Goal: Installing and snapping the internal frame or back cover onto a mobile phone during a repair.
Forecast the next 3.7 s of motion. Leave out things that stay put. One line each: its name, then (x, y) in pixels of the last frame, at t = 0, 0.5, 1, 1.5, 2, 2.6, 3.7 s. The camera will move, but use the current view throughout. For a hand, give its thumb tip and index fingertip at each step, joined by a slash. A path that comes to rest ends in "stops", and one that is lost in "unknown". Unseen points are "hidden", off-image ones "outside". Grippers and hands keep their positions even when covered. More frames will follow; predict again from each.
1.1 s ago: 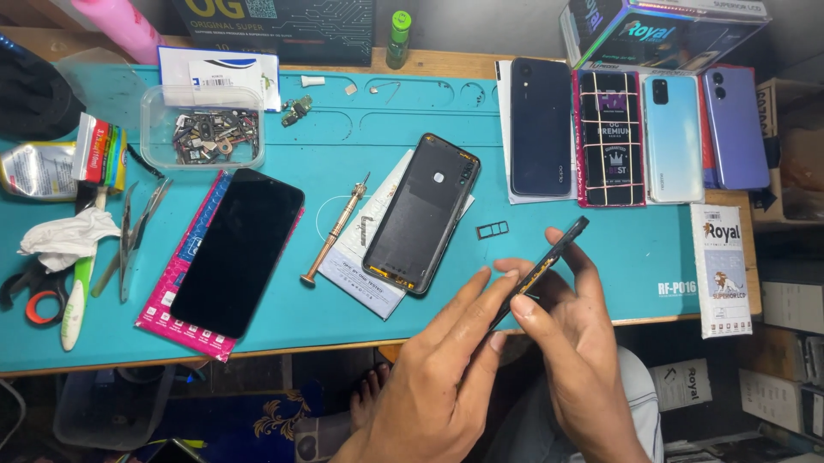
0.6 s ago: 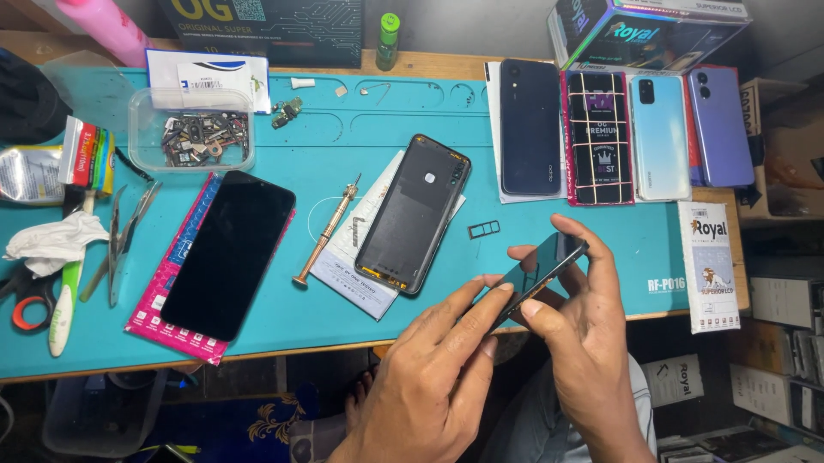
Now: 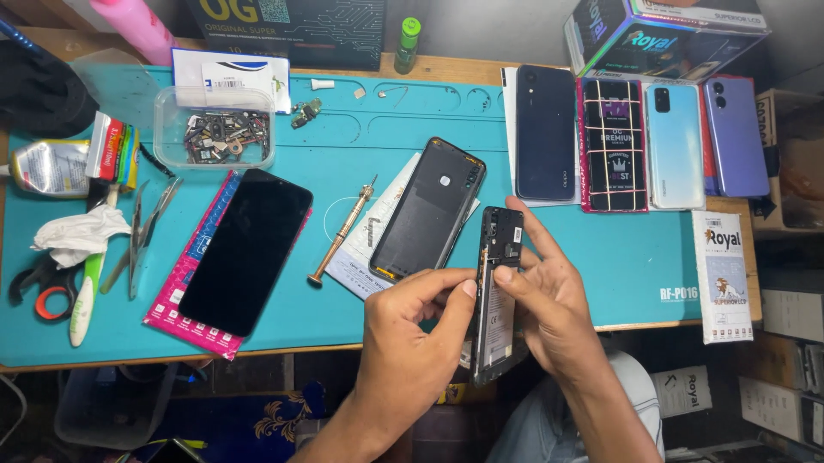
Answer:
black smartphone with back cover removed: (497, 293) (490, 278) (484, 282) (481, 285) (501, 285) stops
left hand: (471, 285)/(490, 275) (456, 275)/(468, 273) (448, 283)/(454, 285) (443, 286)/(447, 297) (464, 291)/(468, 299) (467, 288)/(470, 298) (468, 279)/(474, 291)
right hand: (498, 268)/(509, 197) (479, 259)/(510, 181) (473, 268)/(507, 185) (470, 271)/(511, 188) (491, 278)/(543, 197) (490, 278)/(543, 203) (490, 267)/(528, 190)

